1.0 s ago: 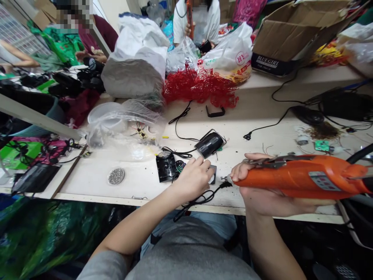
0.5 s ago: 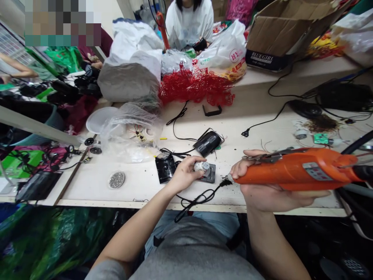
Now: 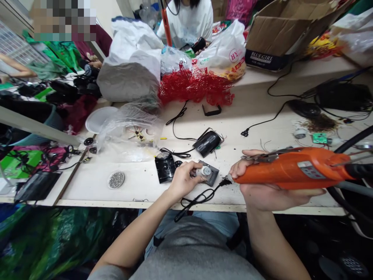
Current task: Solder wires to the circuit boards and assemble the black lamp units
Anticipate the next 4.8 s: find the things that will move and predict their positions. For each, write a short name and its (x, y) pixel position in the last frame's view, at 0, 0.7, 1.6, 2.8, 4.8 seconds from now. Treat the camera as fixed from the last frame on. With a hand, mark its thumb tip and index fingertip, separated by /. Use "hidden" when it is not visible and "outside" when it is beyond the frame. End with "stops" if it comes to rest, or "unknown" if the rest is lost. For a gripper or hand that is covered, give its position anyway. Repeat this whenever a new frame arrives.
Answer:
orange electric screwdriver: (290, 170) (248, 158) (237, 155) (265, 158) hidden
flat black lamp base: (209, 173) (208, 172) (205, 174) (206, 173) (196, 176)
left hand: (204, 177)/(203, 168) (200, 176)/(203, 171) (208, 178)/(208, 170) (217, 177)/(213, 167) (116, 183)/(117, 178)
right hand: (334, 191)/(246, 153) (271, 170)/(225, 150) (253, 162)/(216, 148) (290, 165)/(230, 148) unknown

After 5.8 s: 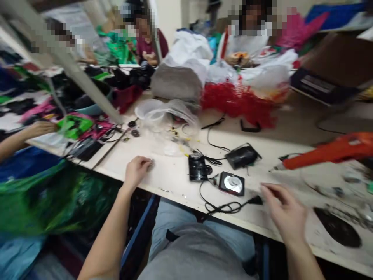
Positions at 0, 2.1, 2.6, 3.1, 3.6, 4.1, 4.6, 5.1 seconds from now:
small motor with white plate: (233, 184) hidden hidden (223, 170) (188, 164) (179, 159) (181, 157) (171, 161)
small green circuit board: (214, 181) hidden hidden (210, 178) (184, 179) hidden hidden hidden
black power cord with plug: (226, 208) hidden hidden (224, 210) (207, 217) (202, 217) (197, 217) (192, 216)

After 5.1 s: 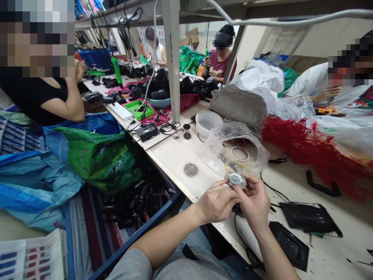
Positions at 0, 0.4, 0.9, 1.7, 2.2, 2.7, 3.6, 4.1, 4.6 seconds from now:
small motor with white plate: (236, 180) (232, 179) (229, 173) (230, 177) (235, 180) (275, 231) (287, 238) (286, 239) (283, 238)
flat black lamp base: (290, 246) (290, 246) (290, 246) hidden hidden hidden (288, 238) (290, 237) (286, 237)
small green circuit board: hidden hidden hidden hidden hidden (245, 224) (264, 221) hidden hidden
black power cord with plug: (251, 253) (253, 257) (255, 261) hidden hidden (278, 272) (315, 273) (307, 269) (313, 270)
left hand: (236, 200)/(240, 198) (236, 199)/(239, 193) (221, 168)/(213, 169) (232, 166)/(215, 171) (236, 169)/(219, 174) (262, 235)/(251, 231) (272, 243)/(271, 247) (273, 238)/(273, 241) (274, 251)/(268, 254)
right hand: (233, 182)/(241, 177) (230, 181)/(238, 175) (230, 176)/(231, 167) unknown

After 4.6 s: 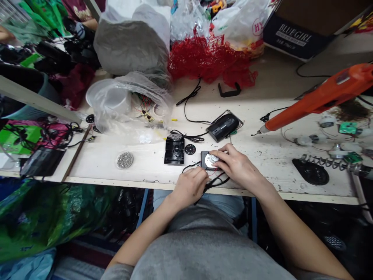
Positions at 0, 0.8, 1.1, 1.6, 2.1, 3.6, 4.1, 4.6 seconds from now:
orange electric screwdriver: (319, 99) (319, 99) (319, 99) (319, 99) (308, 102) (269, 146) (257, 139) (254, 137)
black power cord with plug: (214, 181) (209, 185) (206, 186) (209, 181) stops
left hand: (207, 177)/(206, 182) (200, 170)/(200, 172) (203, 178)/(200, 181) (200, 171)/(200, 172) (198, 167)/(197, 168) (209, 164)/(206, 169) (211, 163)/(211, 168) (210, 164)/(211, 166)
right hand: (216, 160)/(209, 153) (213, 160)/(210, 159) (212, 160)/(209, 157) (211, 161)/(205, 157) (289, 114)/(314, 88) (370, 159)/(255, 120) (310, 160)/(237, 135) (311, 162)/(234, 136)

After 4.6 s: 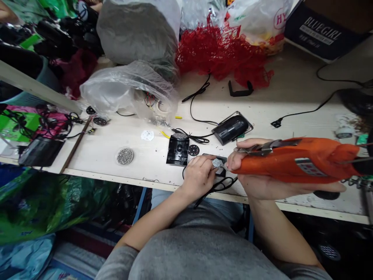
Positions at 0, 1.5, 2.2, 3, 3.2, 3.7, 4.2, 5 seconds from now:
orange electric screwdriver: (294, 161) (279, 157) (355, 178) (281, 156) (256, 147) (241, 144) (230, 143) (260, 137)
left hand: (214, 167)/(214, 169) (216, 166)/(216, 169) (217, 166)/(214, 171) (215, 169)/(213, 155) (214, 167)/(213, 156) (214, 167)/(211, 159) (212, 167)/(211, 160) (214, 165)/(212, 156)
right hand: (348, 189)/(249, 145) (312, 176)/(237, 146) outside/(270, 149) (334, 176)/(224, 144) (295, 155)/(213, 138) (296, 145)/(202, 133) (271, 149)/(204, 148) (328, 139)/(212, 137)

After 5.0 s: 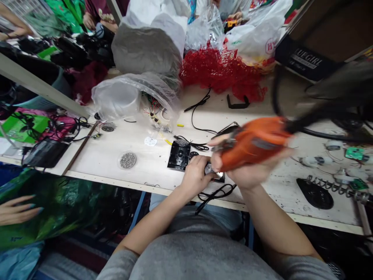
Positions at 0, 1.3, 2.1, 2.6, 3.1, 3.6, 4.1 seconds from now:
orange electric screwdriver: (252, 144) (259, 147) (293, 173) (318, 145) (340, 122) stops
small motor with white plate: hidden (214, 169) (204, 158) (193, 167) (211, 176) (213, 171) (215, 171)
left hand: (214, 172)/(212, 162) (216, 172)/(215, 166) (206, 160)/(202, 150) (193, 169)/(192, 158) (201, 175)/(202, 163) (191, 153)/(198, 154) (190, 154)/(197, 154)
right hand: (304, 147)/(213, 143) (305, 155)/(227, 153) (346, 195)/(244, 158) unknown

